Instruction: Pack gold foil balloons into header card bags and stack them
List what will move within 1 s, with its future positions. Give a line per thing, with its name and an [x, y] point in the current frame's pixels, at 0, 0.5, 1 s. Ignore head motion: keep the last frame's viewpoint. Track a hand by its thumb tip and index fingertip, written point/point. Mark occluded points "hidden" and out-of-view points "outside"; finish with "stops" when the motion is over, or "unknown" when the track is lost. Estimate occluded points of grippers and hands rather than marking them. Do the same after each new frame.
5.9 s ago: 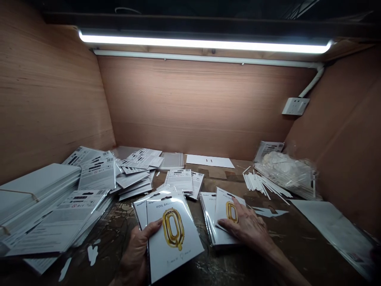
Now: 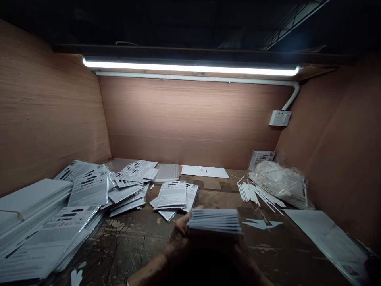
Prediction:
stack of packaged gold balloons: [214, 226] [208, 195] [211, 201]
left hand: [208, 239]/[205, 215] [204, 204]/[200, 205] [215, 216]/[216, 204]
right hand: [217, 235]/[211, 226] [218, 205]/[224, 194] [222, 202]/[214, 202]

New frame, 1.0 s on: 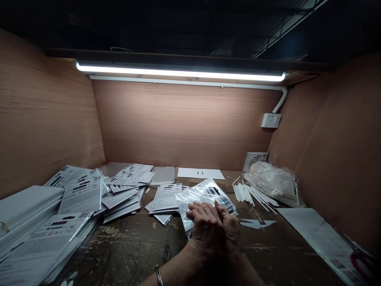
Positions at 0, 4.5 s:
stack of packaged gold balloons: [205, 203] [221, 202]
left hand: [210, 218]/[210, 206] [196, 204]/[203, 205]

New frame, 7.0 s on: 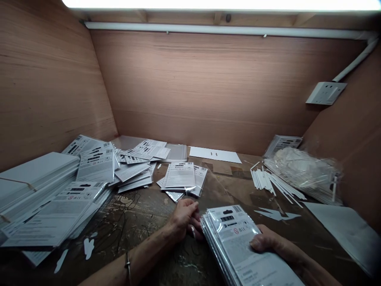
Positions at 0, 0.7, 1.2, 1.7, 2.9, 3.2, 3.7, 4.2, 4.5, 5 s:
stack of packaged gold balloons: [245, 254] [246, 255] [285, 264] [296, 283] outside outside outside outside outside outside
clear plastic bag: [214, 203] [202, 206] [217, 228] [225, 223] [225, 214] [227, 210] [225, 220] [220, 211] [238, 224] [230, 210]
left hand: [201, 203]/[198, 208] [193, 210]/[189, 213] [221, 244]/[220, 232] [238, 255]/[233, 240] [229, 225]/[229, 242] [231, 226]/[230, 238] [236, 248]/[236, 254] [237, 262]/[237, 259] [241, 266]/[243, 265] [237, 255]/[232, 249]
right hand: [255, 247]/[236, 241] [258, 251]/[239, 243] [306, 268]/[281, 262] [321, 285]/[288, 268] outside outside outside outside outside outside/[274, 274]

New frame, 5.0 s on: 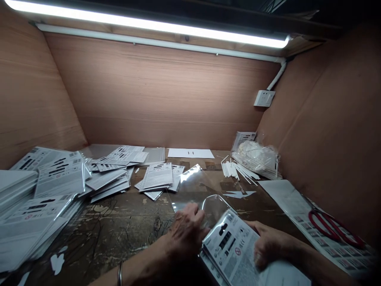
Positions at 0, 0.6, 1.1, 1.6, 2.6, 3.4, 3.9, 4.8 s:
stack of packaged gold balloons: [247, 256] [227, 248] [222, 247] [211, 241] [204, 228] [206, 231] [209, 228] [215, 232]
clear plastic bag: [199, 195] [198, 199] [195, 203] [200, 204] [193, 192] [193, 194] [199, 186] [196, 189]
left hand: [205, 229]/[202, 225] [191, 228]/[180, 215] [187, 228]/[186, 227] [179, 221]/[179, 219] [167, 222]/[172, 215] [173, 219]/[178, 211] [171, 197]/[170, 197] [188, 205]/[179, 190]
right hand: [263, 265]/[228, 232] [251, 262]/[224, 240] [241, 262]/[216, 239] [230, 259]/[207, 228] [222, 242]/[205, 222] [220, 239]/[205, 221] [222, 232]/[211, 220] [230, 241]/[214, 220]

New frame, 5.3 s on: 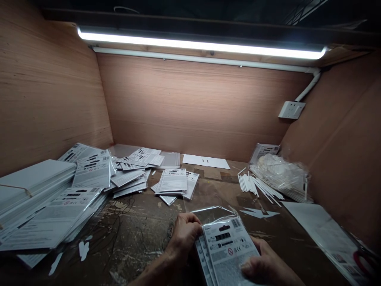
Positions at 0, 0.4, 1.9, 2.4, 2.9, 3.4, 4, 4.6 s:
stack of packaged gold balloons: [229, 256] [239, 259] [233, 249] [237, 248] [235, 247] [235, 246] [229, 224] [233, 240]
clear plastic bag: [211, 205] [216, 210] [215, 194] [220, 196] [218, 196] [213, 186] [231, 163] [237, 173]
left hand: [202, 229]/[201, 230] [203, 244]/[207, 219] [201, 241]/[196, 216] [205, 233]/[198, 228] [205, 237]/[196, 233] [203, 233]/[197, 242] [219, 218]/[211, 213] [222, 256]/[215, 238]
right hand: [250, 270]/[229, 245] [265, 274]/[239, 245] [252, 260]/[233, 235] [253, 256]/[236, 231] [253, 259]/[234, 234] [249, 258]/[234, 236] [238, 233]/[238, 220] [246, 248]/[244, 228]

